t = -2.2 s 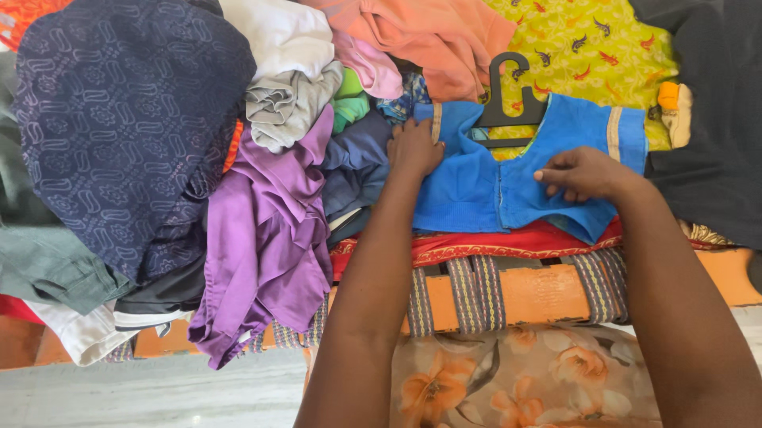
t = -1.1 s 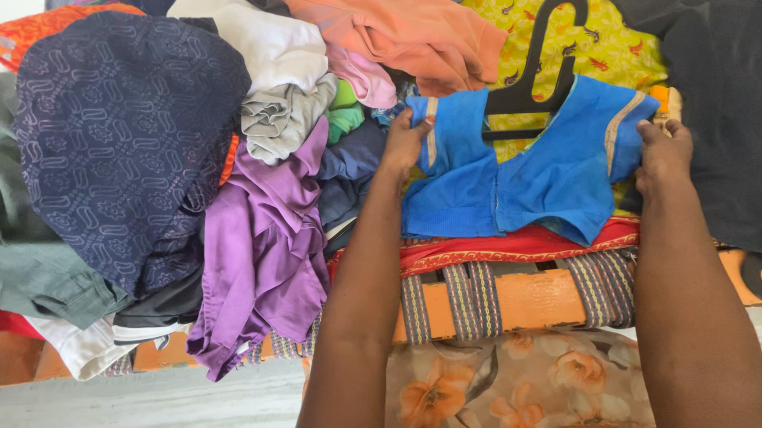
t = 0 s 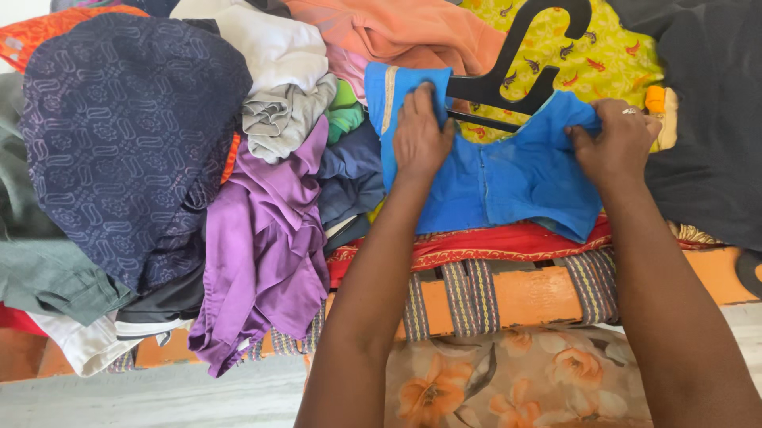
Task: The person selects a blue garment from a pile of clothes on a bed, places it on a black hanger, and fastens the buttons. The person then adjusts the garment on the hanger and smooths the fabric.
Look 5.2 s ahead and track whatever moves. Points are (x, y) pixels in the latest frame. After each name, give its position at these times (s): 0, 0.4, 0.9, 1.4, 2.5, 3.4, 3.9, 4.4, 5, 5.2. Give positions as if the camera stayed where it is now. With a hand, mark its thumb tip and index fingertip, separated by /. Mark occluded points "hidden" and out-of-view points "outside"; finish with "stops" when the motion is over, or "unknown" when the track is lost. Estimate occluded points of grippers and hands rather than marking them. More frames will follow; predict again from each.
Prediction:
blue blouse with gold trim: (498, 172) (495, 173) (496, 178) (496, 179) (483, 172) (485, 170) (489, 176) (538, 123) (519, 140) (524, 166)
black plastic hanger: (502, 81) (493, 85) (482, 101) (482, 103) (484, 98) (503, 91) (524, 102) outside (540, 186) (531, 235)
left hand: (452, 123)/(428, 86) (441, 116)/(420, 89) (437, 110)/(427, 99) (420, 100)/(415, 102) (426, 103)/(411, 90) (402, 112)/(393, 81) (419, 117)/(412, 105) (413, 8)/outside (417, 192)/(421, 179) (424, 242)/(410, 220)
right hand: (570, 134)/(592, 118) (563, 136)/(579, 118) (558, 141)/(571, 122) (556, 143)/(568, 123) (556, 140)/(578, 125) (576, 133)/(592, 122) (587, 135)/(594, 129) (713, 0)/outside (620, 194)/(606, 177) (618, 224)/(597, 206)

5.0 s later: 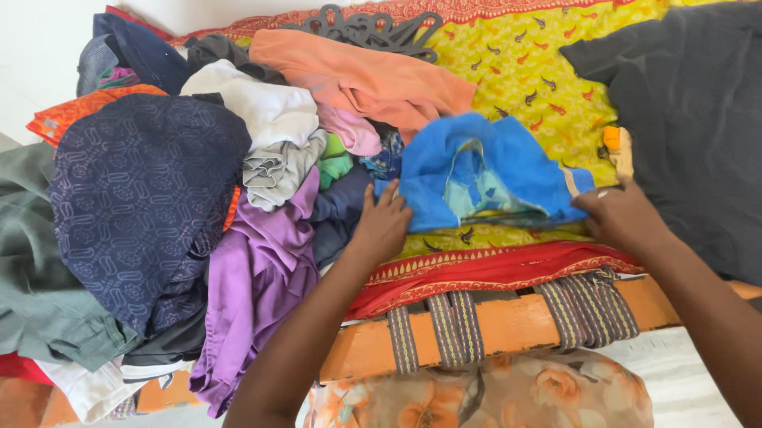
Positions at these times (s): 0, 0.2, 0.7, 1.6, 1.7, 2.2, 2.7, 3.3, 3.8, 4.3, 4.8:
blue blouse with gold trim: (491, 176) (497, 199) (498, 196) (498, 210) (498, 204) (490, 201) stops
black plastic hanger: (502, 218) (501, 260) (505, 261) (491, 258) stops
left hand: (403, 226)/(405, 214) (411, 271)/(398, 252) (441, 244)/(436, 232) (419, 181)/(401, 180) (412, 175)/(400, 174) (453, 177)/(438, 172) (446, 194)/(435, 192) (438, 199)/(433, 193) (435, 191)/(431, 190) (430, 182)/(426, 182) (439, 198)/(434, 191)
right hand: (587, 220)/(573, 206) (589, 247)/(569, 232) (518, 228)/(522, 215) (523, 159)/(540, 154) (529, 155)/(544, 149) (490, 170)/(502, 165) (484, 190)/(495, 182) (499, 188)/(498, 185) (509, 179)/(510, 174) (519, 154)/(519, 153) (475, 189)/(487, 164)

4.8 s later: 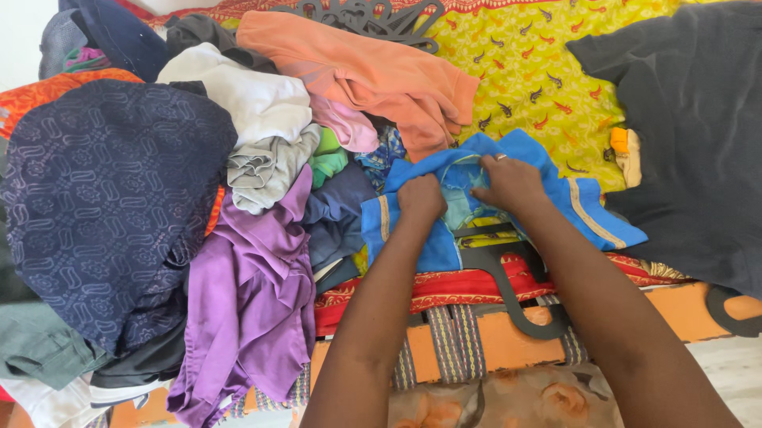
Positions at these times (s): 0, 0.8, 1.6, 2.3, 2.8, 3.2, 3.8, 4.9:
blue blouse with gold trim: (488, 204) (486, 200) (487, 196) (504, 195) (499, 204) stops
left hand: (437, 198)/(431, 191) (402, 159)/(392, 158) (421, 165)/(411, 161) (436, 187)/(434, 171) (449, 185)/(437, 165) (546, 273)/(562, 244) (549, 275)/(555, 260) (490, 188)/(486, 182)
right hand: (475, 190)/(488, 164) (518, 154)/(518, 152) (540, 162)/(559, 150) (443, 252)/(455, 241) (515, 187)/(528, 185) (596, 201)/(614, 182) (596, 216)/(612, 210) (583, 198)/(605, 178)

